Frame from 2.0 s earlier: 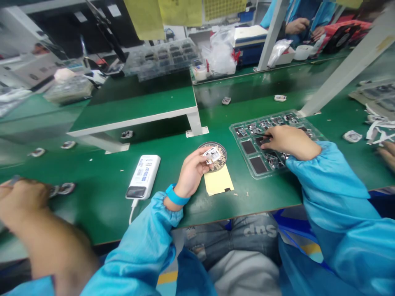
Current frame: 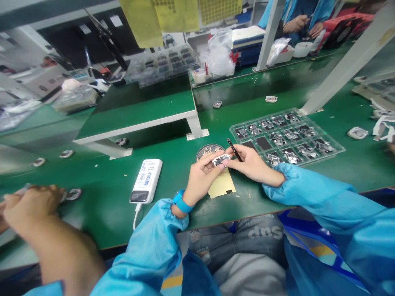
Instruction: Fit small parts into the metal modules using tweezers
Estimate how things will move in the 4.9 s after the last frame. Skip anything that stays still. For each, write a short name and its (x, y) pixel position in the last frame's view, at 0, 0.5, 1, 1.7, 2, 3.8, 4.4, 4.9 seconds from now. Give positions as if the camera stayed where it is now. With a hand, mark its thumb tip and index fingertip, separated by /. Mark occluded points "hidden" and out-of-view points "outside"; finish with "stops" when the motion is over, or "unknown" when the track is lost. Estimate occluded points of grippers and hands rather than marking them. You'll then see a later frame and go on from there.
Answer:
black tweezers: (235, 150) (235, 149) (237, 148) (232, 159) (229, 159) (234, 146) (235, 161) (233, 171)
small silver-white metal module: (221, 160) (222, 159) (217, 158) (216, 161) (216, 162) hidden (168, 131) (168, 131)
small silver-white metal module: (217, 104) (217, 104) (217, 104) (217, 104) (217, 104) hidden (221, 152) (213, 164)
left hand: (226, 166)/(225, 152) (225, 163)/(224, 157) (219, 161)/(222, 154) (218, 163)/(222, 156) (218, 164)/(221, 160) unknown
right hand: (223, 163)/(224, 157) (221, 163)/(228, 161) (221, 160)/(222, 150) (226, 163)/(220, 158) (224, 164)/(219, 160) (236, 151)/(235, 153) (228, 173)/(227, 172) (228, 184)/(226, 180)

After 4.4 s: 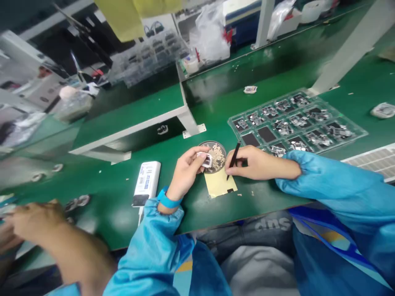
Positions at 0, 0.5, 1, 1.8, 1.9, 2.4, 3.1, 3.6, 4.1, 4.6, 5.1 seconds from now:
black tweezers: (233, 160) (231, 170) (237, 159) (241, 154) (240, 155) (238, 148) (275, 98) (258, 110) (224, 137) (227, 143) (224, 152)
small silver-white metal module: (206, 160) (205, 172) (208, 171) (209, 171) (209, 171) (208, 170) (208, 165) (206, 167) (206, 167) (211, 160) (204, 157)
small black and silver circuit panel: hidden hidden hidden hidden hidden hidden (256, 118) (257, 119) (213, 139) (216, 138) (208, 152)
left hand: (207, 154)/(209, 152) (216, 165)/(218, 158) (218, 167)/(222, 159) (219, 166)/(223, 159) (219, 166)/(223, 159) (217, 163)/(222, 155) (216, 163)/(211, 153) (213, 158)/(211, 153) (213, 157)/(209, 155) (203, 150)/(204, 148) (203, 155)/(207, 144)
right hand: (226, 173)/(225, 171) (226, 185)/(225, 179) (227, 173)/(228, 169) (228, 165)/(225, 163) (228, 165)/(224, 163) (226, 160)/(227, 156) (266, 104)/(267, 106) (255, 119)/(261, 117) (216, 142)/(210, 135) (220, 147)/(213, 135) (214, 158)/(222, 151)

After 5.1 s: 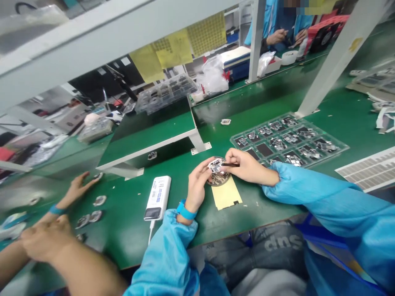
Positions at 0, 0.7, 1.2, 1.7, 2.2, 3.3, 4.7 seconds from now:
small silver-white metal module: (215, 166) (208, 171) (201, 183) (202, 177) (212, 168) (180, 154) (162, 159)
small silver-white metal module: (225, 122) (225, 122) (225, 122) (225, 122) (225, 122) (225, 122) (221, 137)
small black and silver circuit panel: (215, 165) (216, 168) (219, 171) (217, 168) (215, 168) (179, 154) hidden
left hand: (211, 168)/(214, 158) (222, 172)/(218, 160) (223, 174)/(220, 163) (220, 172)/(220, 165) (217, 170)/(219, 165) (179, 153)/(175, 151) (220, 139)/(220, 134)

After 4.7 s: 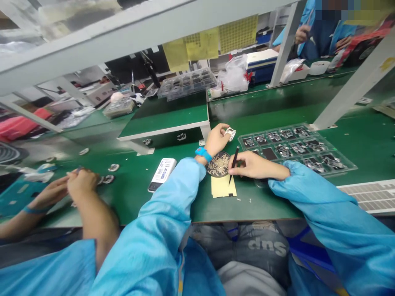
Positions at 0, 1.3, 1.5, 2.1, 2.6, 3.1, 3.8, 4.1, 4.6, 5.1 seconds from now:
black tweezers: (233, 165) (242, 149) (248, 147) (244, 155) (243, 156) (243, 152) (242, 150) (243, 149) (267, 131) (263, 134)
small silver-white metal module: (230, 133) (220, 163) (221, 164) (223, 165) (223, 165) (223, 165) (220, 160) (220, 159) (217, 161) (220, 167)
left hand: (229, 135)/(230, 130) (223, 160)/(223, 157) (226, 162)/(224, 159) (225, 163)/(226, 159) (225, 163)/(226, 159) (225, 161)/(226, 156) (219, 156)/(220, 152) (217, 155)/(219, 151) (223, 162)/(220, 153) (227, 165)/(225, 162)
right hand: (228, 174)/(229, 172) (234, 155)/(238, 154) (236, 154)/(239, 152) (233, 162)/(230, 160) (232, 162)/(229, 161) (231, 160)/(232, 158) (231, 157)/(231, 154) (238, 154)/(238, 153) (263, 137)/(266, 136) (259, 139)/(264, 136)

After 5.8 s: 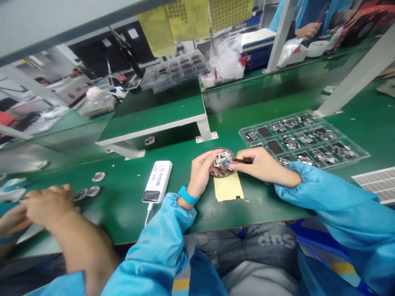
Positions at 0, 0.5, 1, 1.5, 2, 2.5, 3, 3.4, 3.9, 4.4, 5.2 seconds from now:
black tweezers: (241, 161) (240, 154) (239, 152) (238, 151) (241, 151) (242, 151) (246, 152) (246, 153) (245, 154) (243, 149) (240, 154)
left hand: (218, 153)/(223, 152) (224, 162)/(226, 149) (231, 166)/(228, 149) (229, 164)/(226, 148) (229, 165)/(225, 149) (230, 164)/(225, 149) (231, 164)/(225, 148) (231, 164)/(226, 149) (231, 164)/(228, 152) (231, 161)/(230, 153) (225, 160)/(228, 151)
right hand: (230, 167)/(234, 170) (230, 159)/(240, 168) (231, 158)/(243, 168) (231, 156)/(244, 167) (231, 158)/(244, 165) (230, 158)/(240, 160) (231, 159)/(229, 150) (231, 159)/(230, 151) (229, 162)/(229, 154) (228, 161)/(231, 159) (232, 158)/(229, 155)

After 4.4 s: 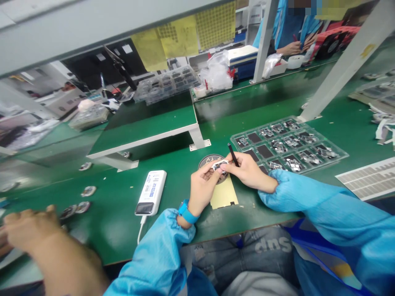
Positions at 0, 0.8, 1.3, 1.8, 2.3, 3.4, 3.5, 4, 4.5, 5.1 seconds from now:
black tweezers: (233, 155) (231, 161) (231, 164) (231, 159) (230, 165) (229, 165) (229, 165) (226, 160) (228, 163) (227, 165)
small silver-white metal module: (219, 165) (216, 164) (216, 165) (214, 164) (215, 167) (215, 167) (215, 167) (200, 159) (171, 147) (163, 142)
small black and silver circuit panel: (219, 166) (217, 164) (217, 166) (215, 164) (216, 168) (216, 168) (216, 168) (201, 160) hidden hidden
left hand: (223, 168)/(222, 160) (217, 167)/(220, 158) (218, 168)/(221, 160) (213, 166)/(217, 158) (217, 170)/(220, 163) (218, 169)/(220, 164) (218, 169)/(221, 164) (202, 161)/(203, 156) (175, 149)/(168, 146) (195, 156)/(192, 150)

